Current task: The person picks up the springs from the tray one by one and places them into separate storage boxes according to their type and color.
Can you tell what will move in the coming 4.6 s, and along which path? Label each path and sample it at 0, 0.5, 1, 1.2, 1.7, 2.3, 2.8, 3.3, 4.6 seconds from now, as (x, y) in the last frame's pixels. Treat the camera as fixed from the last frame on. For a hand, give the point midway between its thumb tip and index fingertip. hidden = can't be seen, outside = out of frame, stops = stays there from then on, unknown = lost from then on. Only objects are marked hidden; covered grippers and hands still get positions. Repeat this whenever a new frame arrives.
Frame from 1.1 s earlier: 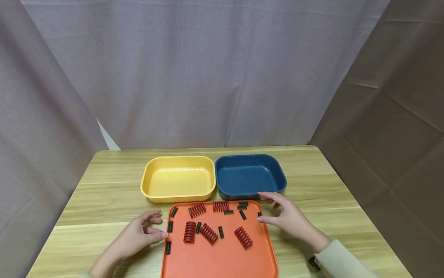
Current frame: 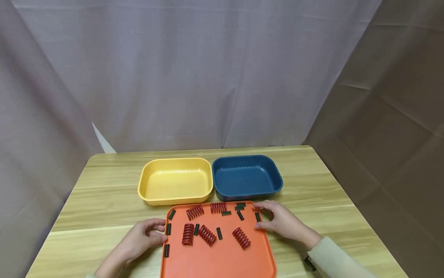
small dark green spring: (258, 218) (258, 218) (257, 215) (257, 215) (248, 210) (220, 185) (206, 180) (203, 180) (151, 196)
right hand: (261, 214) (261, 214) (260, 213) (259, 214) (251, 209) (224, 184) (210, 179) (207, 179) (237, 206)

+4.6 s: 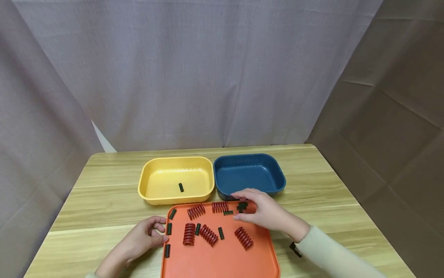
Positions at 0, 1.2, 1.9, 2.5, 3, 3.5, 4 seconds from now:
large red spring: (243, 238) (244, 238) (244, 237) (244, 216) (247, 187) (245, 173) (246, 175)
right hand: (240, 205) (246, 238) (246, 238) (248, 217) (250, 188) (248, 174) (250, 175)

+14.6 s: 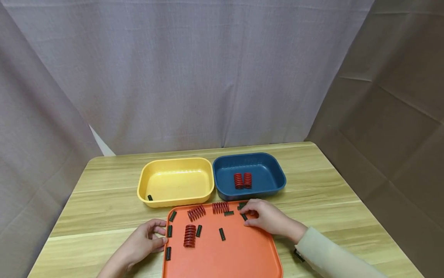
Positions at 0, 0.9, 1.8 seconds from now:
small dark green spring: (244, 217) (239, 212) (220, 186)
right hand: (248, 217) (244, 213) (224, 187)

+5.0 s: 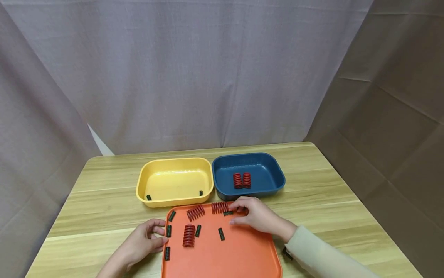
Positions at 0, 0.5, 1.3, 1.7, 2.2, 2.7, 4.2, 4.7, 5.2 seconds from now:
small dark green spring: (228, 213) (228, 213) (229, 219) (230, 220) (228, 214) (216, 198) (185, 182) (185, 183) (186, 192)
right hand: (237, 215) (236, 216) (239, 219) (237, 221) (235, 215) (223, 199) (193, 183) (192, 183) (191, 180)

